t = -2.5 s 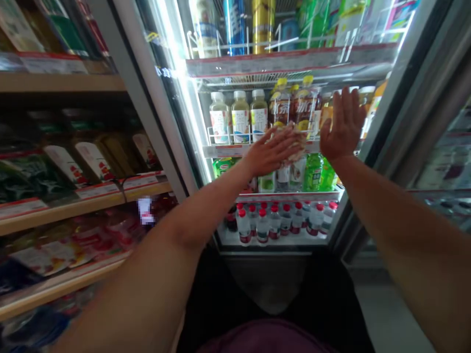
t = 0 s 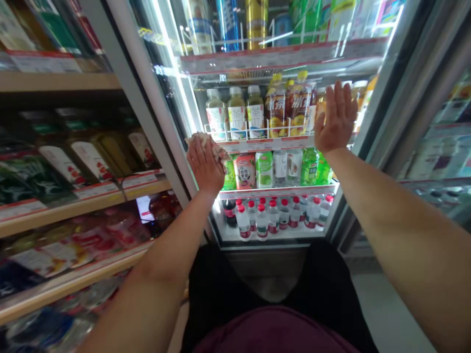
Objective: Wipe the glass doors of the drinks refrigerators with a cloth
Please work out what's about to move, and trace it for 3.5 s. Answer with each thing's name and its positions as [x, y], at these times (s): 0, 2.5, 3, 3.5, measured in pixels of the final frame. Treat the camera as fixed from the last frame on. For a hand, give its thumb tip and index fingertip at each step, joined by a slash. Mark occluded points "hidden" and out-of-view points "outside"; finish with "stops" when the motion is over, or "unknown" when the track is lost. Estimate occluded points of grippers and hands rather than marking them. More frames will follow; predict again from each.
beige patterned cloth: [211, 151] hidden hidden [256, 171]

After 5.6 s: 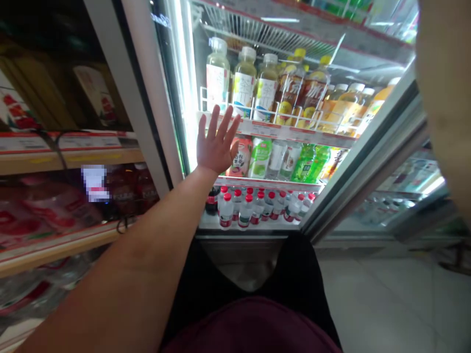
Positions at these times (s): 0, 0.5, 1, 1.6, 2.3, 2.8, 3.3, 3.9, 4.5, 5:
beige patterned cloth: hidden hidden [409, 11] [396, 74] [341, 159] [315, 187] [285, 209] [274, 191] [321, 104] [372, 3]

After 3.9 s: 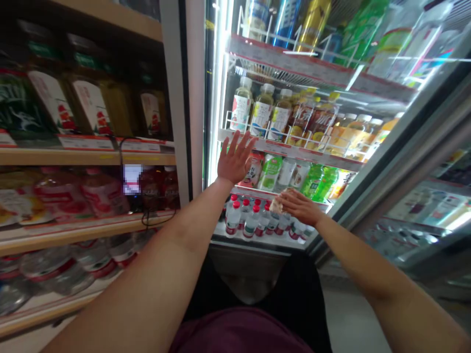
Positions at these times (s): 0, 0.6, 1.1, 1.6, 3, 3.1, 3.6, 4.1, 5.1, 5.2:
beige patterned cloth: [280, 203] [328, 131] [371, 59] [387, 31] [314, 97] [308, 107] [289, 158] [273, 202] [262, 231] [259, 229]
right hand: [288, 208]/[276, 206] [322, 142]/[317, 132] [362, 80]/[375, 45] [364, 27]/outside [302, 113]/[307, 85] [298, 124]/[299, 100] [284, 167]/[279, 156] [277, 208]/[268, 204] [265, 238]/[257, 240] [263, 237]/[256, 239]

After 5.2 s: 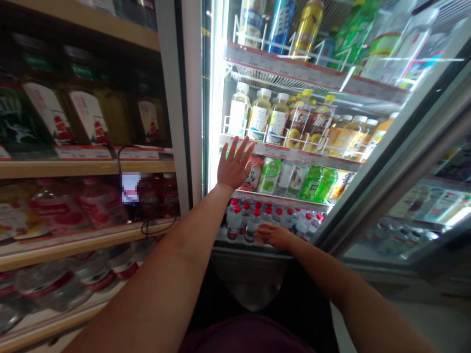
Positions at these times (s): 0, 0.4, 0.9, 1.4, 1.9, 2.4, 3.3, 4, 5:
beige patterned cloth: [261, 233] [260, 208] [278, 153] [337, 74] hidden hidden [303, 44] [283, 91] [258, 166]
right hand: [265, 241]/[258, 243] [268, 213]/[255, 211] [283, 163]/[275, 160] [328, 87]/[332, 64] unknown

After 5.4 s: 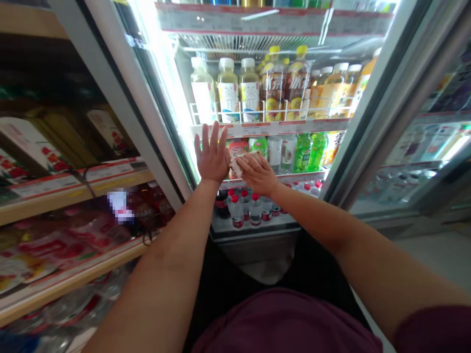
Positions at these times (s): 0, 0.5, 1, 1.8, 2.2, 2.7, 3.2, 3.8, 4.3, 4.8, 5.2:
beige patterned cloth: [241, 165] [242, 187] [244, 198] [259, 223] [274, 220] [291, 201] [307, 149] [346, 37] [338, 4] outside outside
right hand: [244, 177]/[232, 167] [250, 193]/[235, 187] [255, 203]/[238, 201] [261, 229]/[255, 227] [274, 228]/[271, 226] [299, 205]/[287, 207] [316, 155]/[300, 151] [339, 61]/[351, 18] unknown

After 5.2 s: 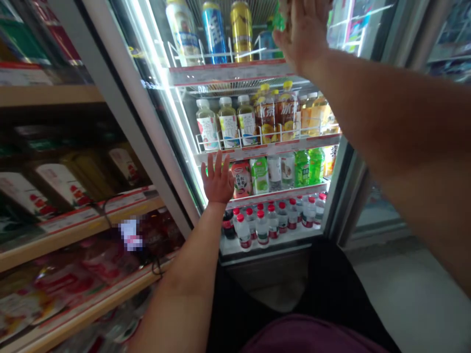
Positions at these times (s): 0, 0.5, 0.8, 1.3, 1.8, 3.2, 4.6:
beige patterned cloth: [287, 12] [269, 20] [266, 24] [260, 75] [257, 102] [251, 200] [265, 233]
right hand: [271, 33]/outside [281, 37]/outside [269, 34]/[257, 17] [252, 86]/[247, 87] [257, 113]/[246, 117] [264, 211]/[248, 210] [270, 239]/[262, 243]

